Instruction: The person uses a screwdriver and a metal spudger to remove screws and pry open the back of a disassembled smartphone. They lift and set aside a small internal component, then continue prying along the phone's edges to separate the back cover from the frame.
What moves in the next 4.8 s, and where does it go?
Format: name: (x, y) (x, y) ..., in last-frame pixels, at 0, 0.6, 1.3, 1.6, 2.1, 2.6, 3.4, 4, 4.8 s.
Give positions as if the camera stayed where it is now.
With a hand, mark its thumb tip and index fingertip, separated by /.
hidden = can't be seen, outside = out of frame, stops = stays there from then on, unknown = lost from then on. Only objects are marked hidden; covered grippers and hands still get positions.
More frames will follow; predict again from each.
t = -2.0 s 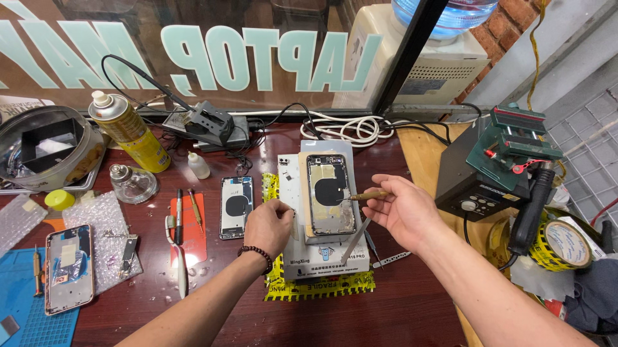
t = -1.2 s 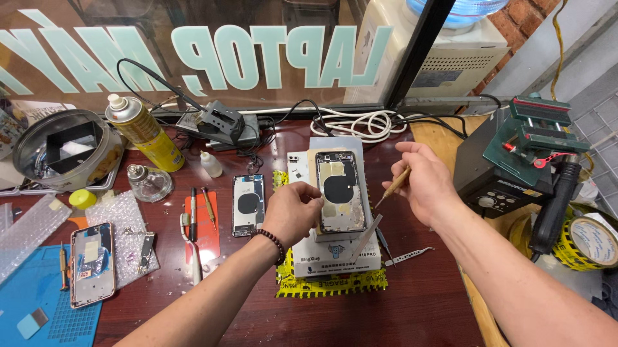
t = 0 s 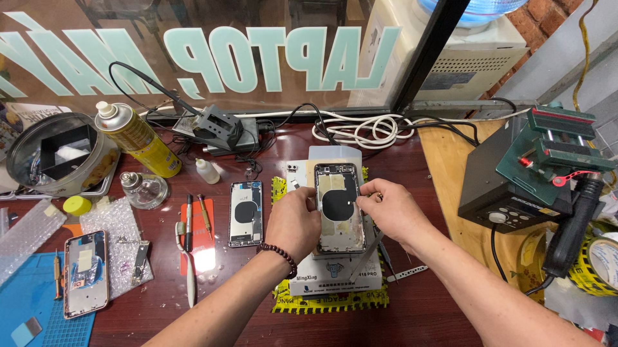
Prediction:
phone housing with black charging coil: (339, 207) (340, 207) (339, 203) (342, 202) (346, 202) (345, 199) (347, 187) (347, 189) (343, 192)
left hand: (314, 213)/(315, 196) (315, 213)/(314, 194) (317, 211)/(316, 192) (318, 210)/(319, 193) (319, 209)/(322, 193) (317, 203)/(316, 188) (326, 175)/(337, 184) (317, 176)/(331, 181) (313, 180)/(329, 184)
right hand: (358, 201)/(359, 194) (359, 201)/(358, 195) (358, 198)/(358, 192) (360, 198)/(358, 194) (363, 197)/(362, 192) (365, 196)/(364, 192) (370, 184)/(365, 178) (374, 179)/(367, 175) (367, 183)/(363, 179)

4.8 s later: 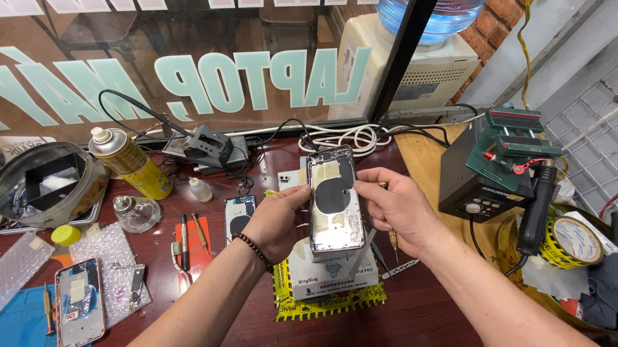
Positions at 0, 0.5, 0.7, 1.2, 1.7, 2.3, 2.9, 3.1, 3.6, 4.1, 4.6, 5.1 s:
phone housing with black charging coil: (335, 199) (337, 198) (336, 193) (340, 191) (343, 189) (347, 189) (351, 194) (362, 197) (348, 192) (344, 193) (335, 192) (329, 200)
brass-handled screwdriver: (391, 229) (394, 232) (394, 231) (395, 231) (394, 232) (398, 233) (397, 235) (406, 234) (396, 230) (398, 232) (389, 231) (389, 234)
left hand: (307, 188)/(322, 191) (310, 190)/(323, 188) (309, 185)/(322, 181) (314, 181)/(328, 174) (320, 178)/(331, 174) (320, 185)/(334, 175) (327, 190)/(338, 184) (337, 201)/(350, 199) (329, 201)/(337, 199) (322, 202)/(331, 199) (318, 207)/(327, 188) (313, 201)/(321, 192)
right hand: (359, 185)/(354, 183) (360, 186)/(356, 184) (361, 183)/(354, 180) (365, 183)/(359, 179) (366, 182)/(358, 178) (374, 179)/(363, 173) (373, 182)/(364, 179) (381, 186)/(371, 183) (371, 181)/(362, 180) (369, 183)/(363, 180) (353, 180)/(353, 175) (363, 180)/(356, 180)

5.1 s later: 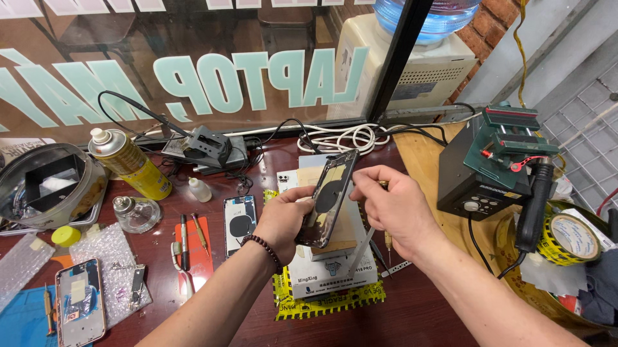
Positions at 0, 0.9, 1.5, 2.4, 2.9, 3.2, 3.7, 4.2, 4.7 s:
phone housing with black charging coil: (328, 199) (316, 212) (317, 215) (316, 212) (318, 214) stops
brass-handled screwdriver: (387, 231) (351, 173) (350, 177) (345, 179) (339, 181) stops
left hand: (312, 200)/(320, 191) (296, 209)/(306, 206) (294, 212)/(304, 205) (296, 213)/(307, 207) (296, 213)/(308, 206) (297, 215)/(308, 207) (299, 215)/(309, 209) stops
right hand: (362, 178)/(355, 178) (354, 167)/(358, 162) (352, 170)/(355, 164) (347, 172)/(350, 168) (343, 168)/(341, 158) (347, 169)/(347, 162) (352, 172)/(347, 164) (349, 170)/(345, 160) (346, 167)/(344, 160)

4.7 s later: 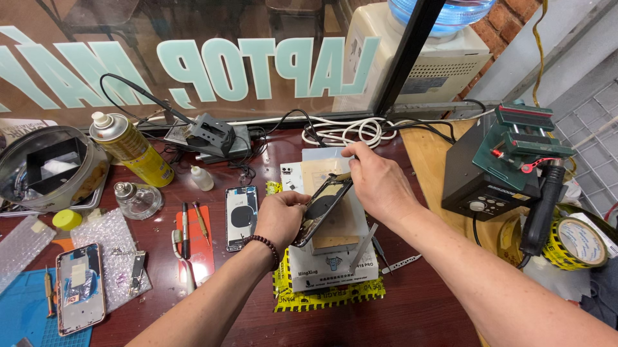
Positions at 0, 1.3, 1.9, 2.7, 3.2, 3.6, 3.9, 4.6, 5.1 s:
right hand: (351, 161)/(349, 155) (349, 164)/(352, 156) (353, 162)/(349, 152) (354, 166)/(352, 154) (355, 162)/(353, 156) (355, 167)/(352, 157) (356, 162)/(357, 160) (358, 161)/(356, 160) (356, 170)/(356, 165)

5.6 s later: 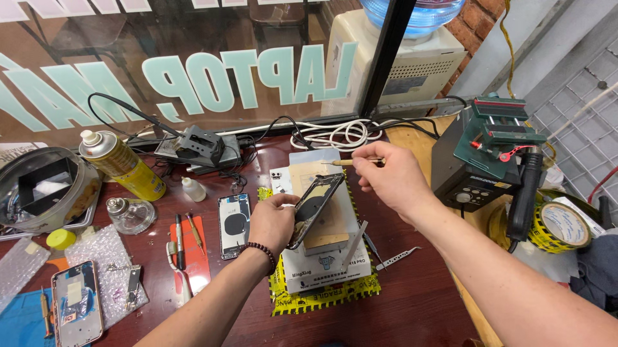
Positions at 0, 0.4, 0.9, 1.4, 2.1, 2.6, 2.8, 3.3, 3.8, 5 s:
brass-handled screwdriver: (349, 162) (332, 177) stops
right hand: (357, 162)/(355, 161) (340, 168)/(343, 171) (341, 168)/(346, 172) (342, 168)/(347, 173) (342, 167)/(346, 173) (343, 167)/(347, 173) (343, 167)/(347, 173) (344, 166)/(348, 172) (342, 165)/(346, 171) (343, 164)/(338, 159)

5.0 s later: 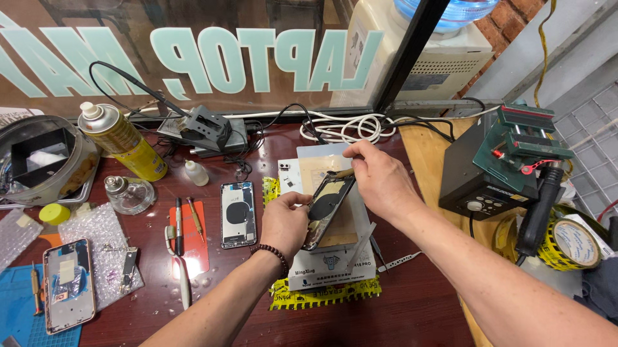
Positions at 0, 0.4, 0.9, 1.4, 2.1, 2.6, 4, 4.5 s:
right hand: (354, 161)/(349, 155) (358, 162)/(358, 165) (356, 172)/(350, 161) (355, 167)/(350, 156) (357, 162)/(351, 152) (353, 166)/(353, 154) (363, 176)/(376, 191) (361, 183)/(377, 183)

